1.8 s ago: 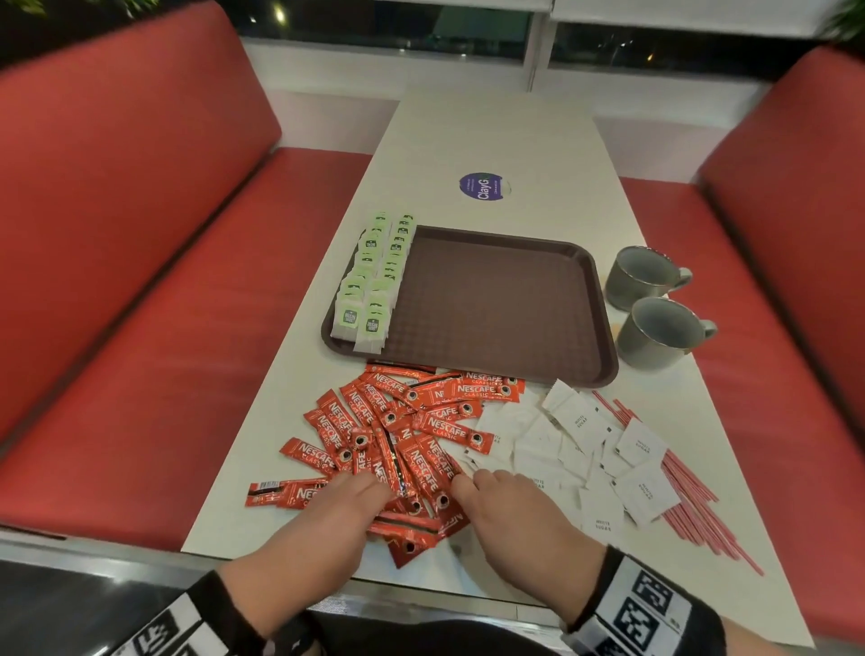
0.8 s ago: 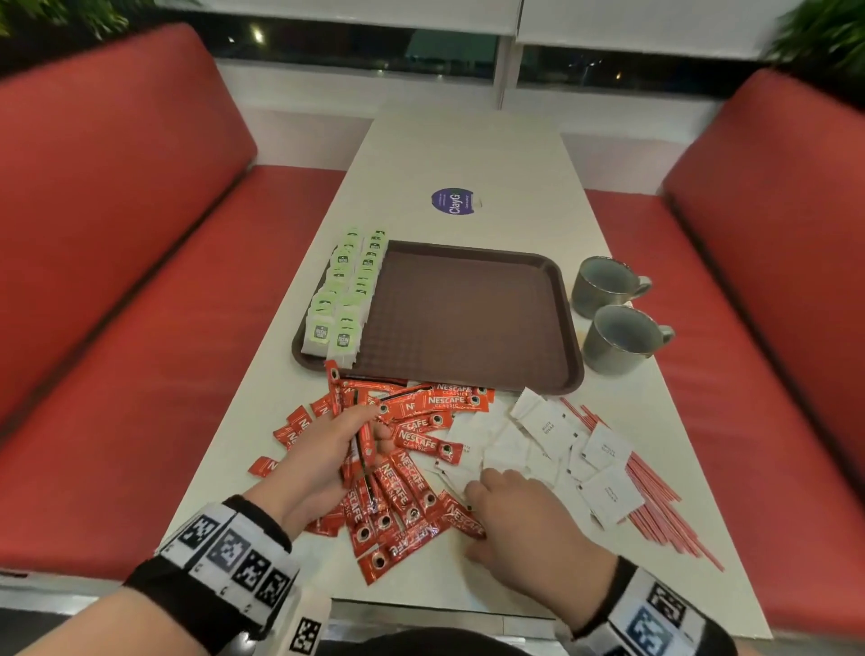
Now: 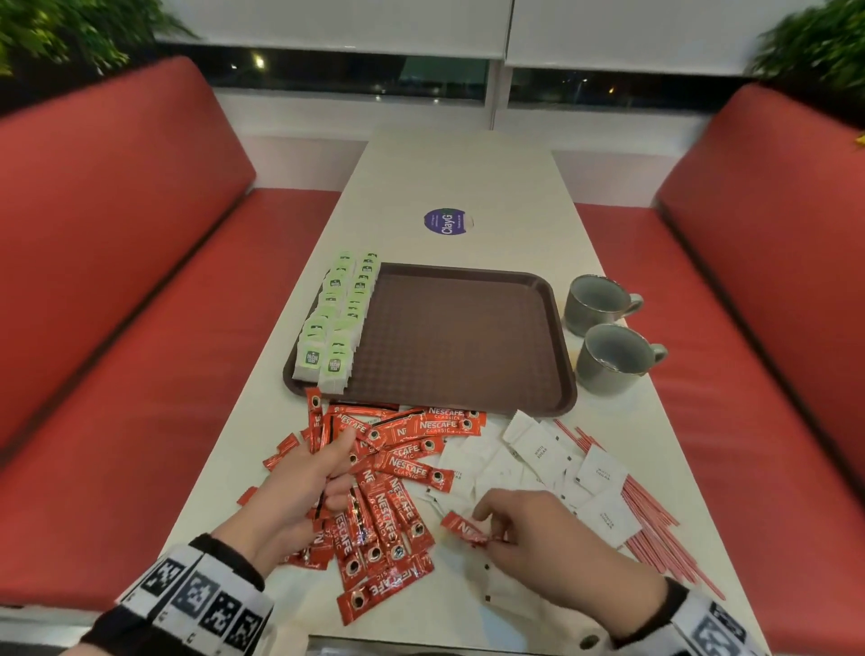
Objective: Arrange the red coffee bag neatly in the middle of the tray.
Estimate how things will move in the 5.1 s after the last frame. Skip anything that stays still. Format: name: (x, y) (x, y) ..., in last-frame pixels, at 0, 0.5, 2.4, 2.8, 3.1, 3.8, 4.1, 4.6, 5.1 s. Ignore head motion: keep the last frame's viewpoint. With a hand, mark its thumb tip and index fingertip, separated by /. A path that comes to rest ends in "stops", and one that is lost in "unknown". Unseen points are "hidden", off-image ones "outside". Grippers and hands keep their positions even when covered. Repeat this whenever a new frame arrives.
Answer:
red Nescafe coffee sachet: (468, 530) (427, 441) hidden (396, 273) (388, 262) stops
red Nescafe coffee sachet: (326, 453) (386, 421) hidden (281, 362) (306, 358) (340, 336) (388, 300) (406, 279) (399, 277)
red Nescafe coffee sachet: hidden hidden hidden (281, 403) (311, 387) (306, 337) (282, 346) (264, 395) (283, 382)
red Nescafe coffee sachet: (315, 427) (373, 398) hidden (256, 353) (286, 339) (284, 313) (263, 322) (241, 358) (256, 349)
left hand: (359, 429)/(336, 452) (429, 439)/(412, 454) unknown
right hand: (490, 536)/(465, 517) (441, 465)/(434, 460) unknown

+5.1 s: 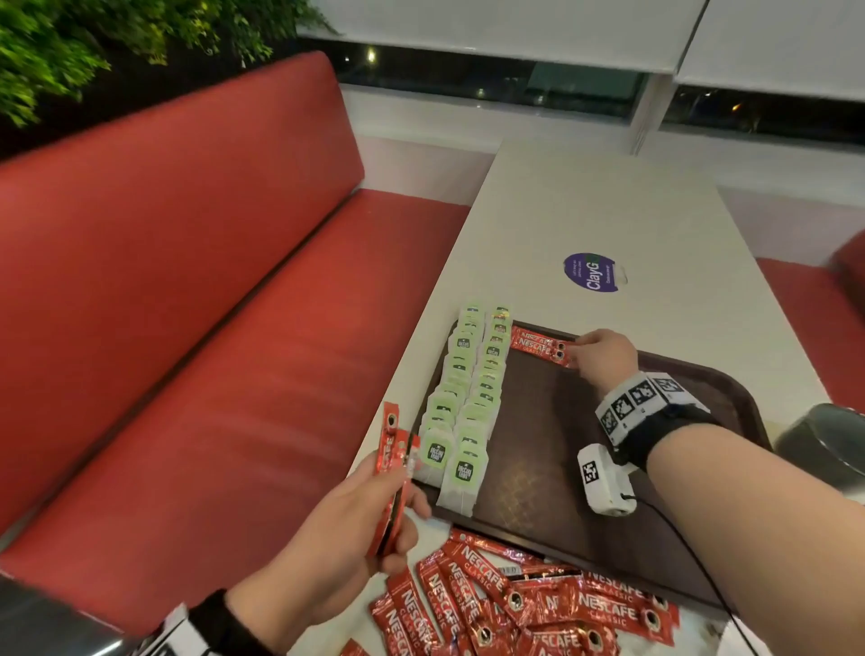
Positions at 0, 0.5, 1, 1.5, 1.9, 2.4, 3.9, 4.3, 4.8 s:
red Nescafe coffee sachet: (401, 487) (473, 488) (503, 483) (489, 422) (558, 408) (566, 400) (543, 352) stops
red Nescafe coffee sachet: (387, 460) (449, 449) (468, 469) (468, 432) (427, 453) (403, 454) (471, 459) (538, 370) (545, 356)
left hand: (410, 467)/(425, 462) (471, 475)/(491, 479) (465, 464)/(496, 459) (480, 430)/(500, 414) (436, 468)/(455, 456) (416, 468)/(437, 455) (477, 476)/(478, 486) (429, 466)/(437, 474) (374, 508)/(381, 510)
right hand: (567, 348)/(569, 346) (507, 474)/(500, 467) (540, 484)/(539, 464) (491, 414)/(485, 426) (579, 356)/(566, 351) (585, 390)/(572, 384) (474, 440)/(486, 447) (562, 383)/(568, 378) (567, 361)/(571, 359)

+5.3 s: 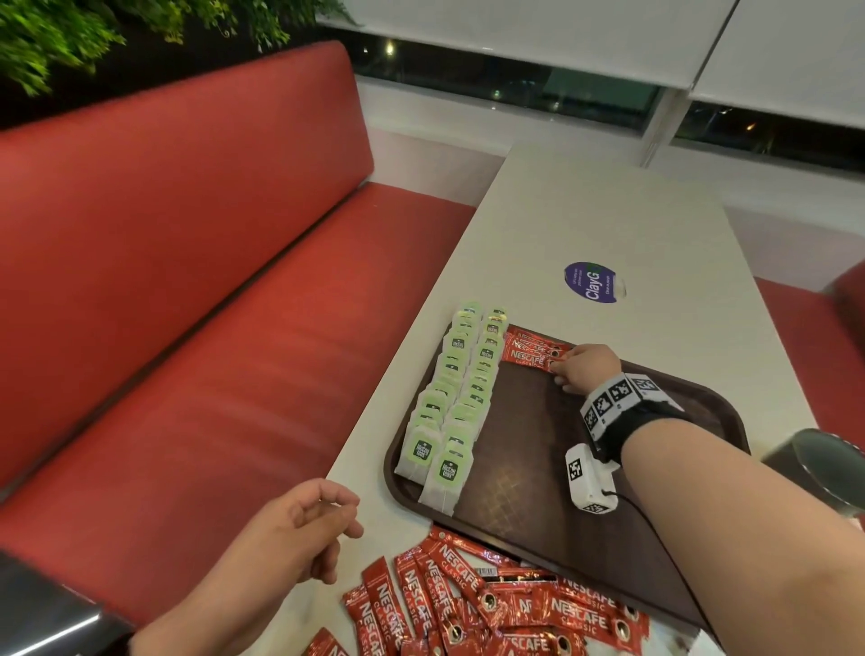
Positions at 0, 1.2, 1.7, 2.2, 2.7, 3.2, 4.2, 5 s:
red Nescafe coffee sachet: hidden hidden (432, 595) (481, 612) (474, 595) (477, 624) (568, 527) (532, 367)
red Nescafe coffee sachet: hidden (388, 637) (409, 623) (463, 567) (448, 541) (474, 564) (421, 564) (359, 554)
left hand: (349, 508)/(358, 511) outside/(416, 620) (401, 650)/(402, 616) (469, 577)/(469, 577) (454, 575)/(457, 540) (455, 597)/(454, 569) (402, 562)/(408, 552) (338, 556)/(344, 542)
right hand: (548, 363)/(558, 367) (433, 650)/(468, 583) (472, 622)/(464, 598) (527, 653)/(503, 575) (500, 633)/(490, 551) (476, 633)/(458, 568) (602, 571)/(586, 540) (555, 376)/(554, 373)

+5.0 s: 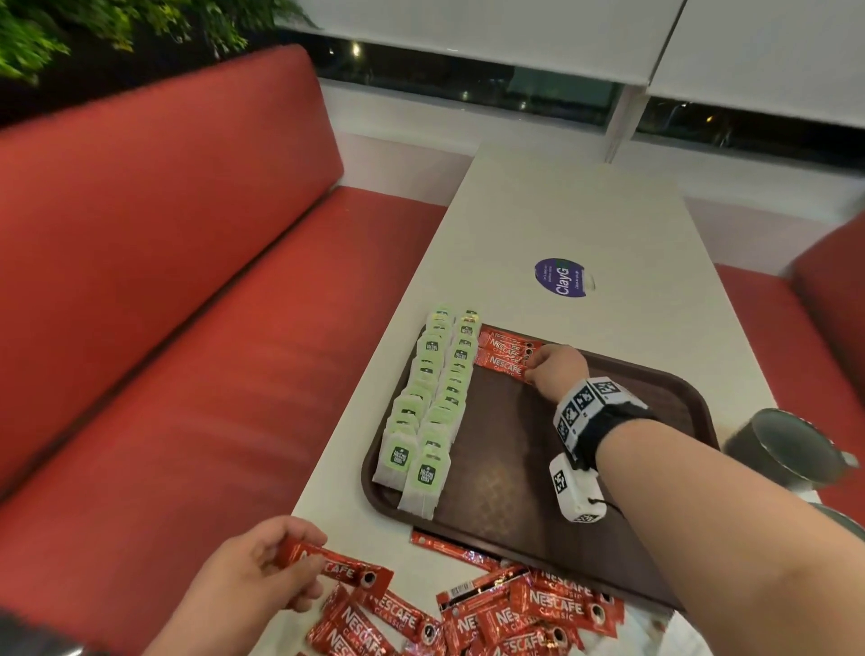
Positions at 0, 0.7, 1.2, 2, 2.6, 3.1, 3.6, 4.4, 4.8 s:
red Nescafe coffee sachet: (338, 567) (396, 469) (519, 383) (507, 377) stops
red Nescafe coffee sachet: (453, 549) (453, 549) (453, 549) (453, 549) (453, 549) (453, 549) (426, 549) (409, 581) (402, 593)
red Nescafe coffee sachet: (399, 615) (399, 615) (399, 615) (399, 615) (399, 615) (402, 616) (402, 591) (342, 564) (331, 533)
left hand: (316, 571)/(321, 557) (372, 470)/(375, 465) (371, 480)/(371, 465) (300, 528)/(303, 516) (330, 604)/(339, 588) (377, 607)/(394, 571) (365, 582)/(379, 578) (322, 600)/(328, 588) (317, 569)/(325, 541)
right hand: (528, 373)/(528, 370) (448, 447)/(447, 443) (543, 391)/(546, 393) (524, 385)/(539, 388) (461, 597)/(461, 587) (451, 581)/(450, 557) (444, 588)/(441, 567) (418, 576)/(407, 562) (420, 577)/(410, 583)

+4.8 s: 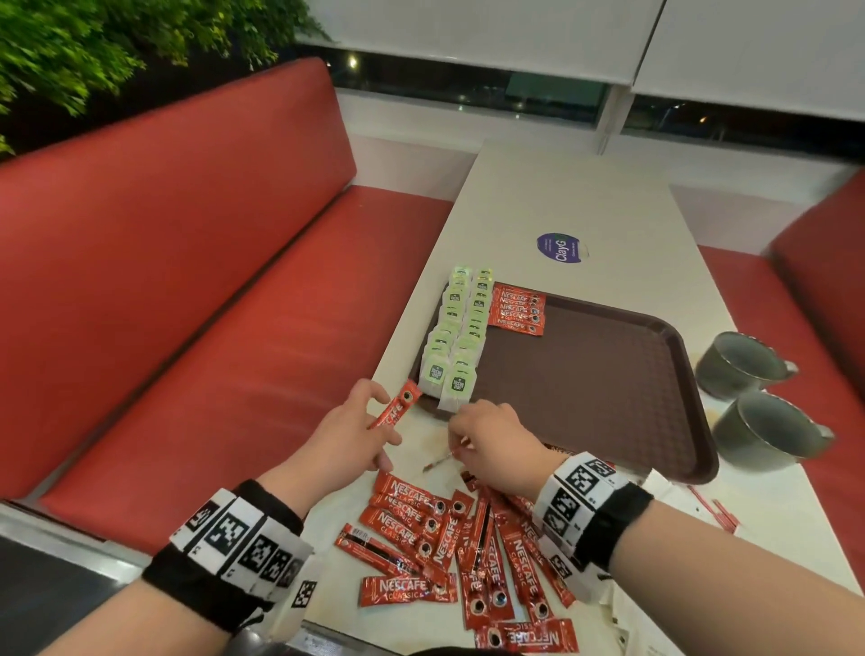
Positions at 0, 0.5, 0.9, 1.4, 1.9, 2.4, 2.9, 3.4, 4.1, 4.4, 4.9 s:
red Nescafe coffee sachet: (446, 459) (533, 419) (545, 428) (523, 331) (510, 323) (513, 329) stops
red Nescafe coffee sachet: (395, 410) (523, 391) (530, 386) (439, 382) (433, 386) (455, 377) (519, 332) stops
red Nescafe coffee sachet: hidden hidden hidden hidden hidden hidden hidden hidden (517, 499) (518, 509) (532, 487)
red Nescafe coffee sachet: hidden hidden hidden hidden hidden hidden hidden hidden (496, 463) (505, 467) (519, 475)
left hand: (389, 427)/(394, 406) (531, 430)/(518, 445) (539, 426)/(528, 435) (434, 387)/(446, 375) (429, 391)/(438, 390) (457, 372)/(465, 373) (412, 398)/(415, 385) (379, 429)/(380, 417) (494, 480)/(504, 463) (496, 511)/(517, 494) (514, 468)/(508, 470)
right hand: (460, 443)/(452, 447) (558, 410)/(553, 403) (572, 429)/(568, 432) (541, 339)/(543, 337) (528, 323)/(529, 324) (482, 366)/(476, 363) (541, 340)/(538, 341) (524, 324)/(527, 325) (509, 534)/(538, 515) (519, 525)/(525, 504) (518, 496)/(522, 478)

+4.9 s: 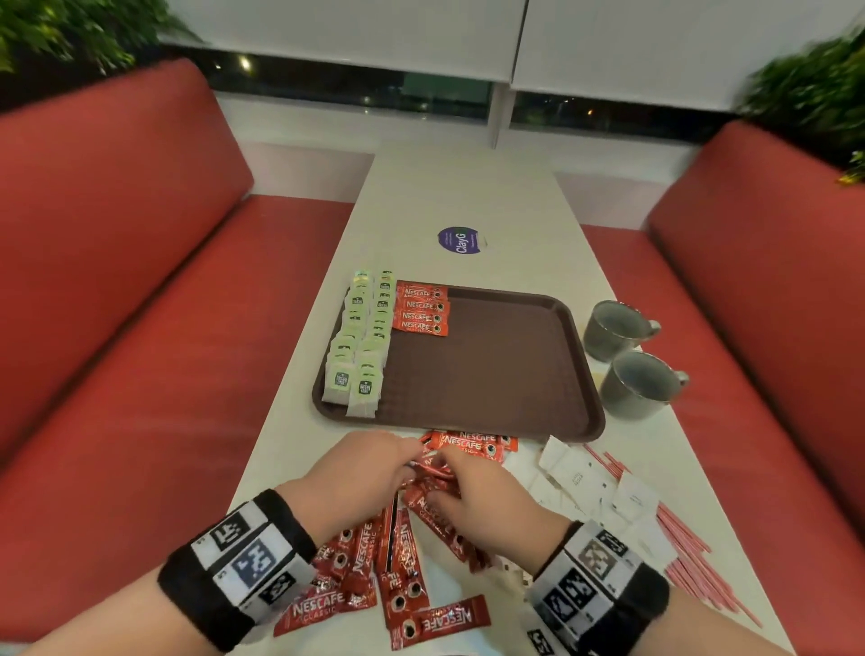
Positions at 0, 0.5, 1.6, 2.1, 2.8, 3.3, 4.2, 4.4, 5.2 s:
red Nescafe coffee sachet: (435, 476) (452, 456) (411, 450) (444, 345) (419, 333) stops
red Nescafe coffee sachet: (424, 467) (398, 437) (360, 403) (321, 426) (315, 402) (339, 386) (392, 351) (419, 335) (412, 333)
left hand: (418, 461)/(414, 464) (382, 451)/(390, 459) (384, 430)/(375, 443) (311, 432)/(319, 447) (306, 421)/(313, 428) (349, 389)/(356, 391) (329, 391)/(332, 374) (297, 422)/(301, 410) (300, 478)/(303, 465)
right hand: (425, 487)/(429, 468) (453, 462)/(457, 471) (440, 465)/(446, 464) (464, 352)/(467, 354) (439, 326)/(448, 335) (365, 378)/(361, 379) (422, 363)/(422, 364) (444, 344)/(443, 343) (400, 396)/(398, 384)

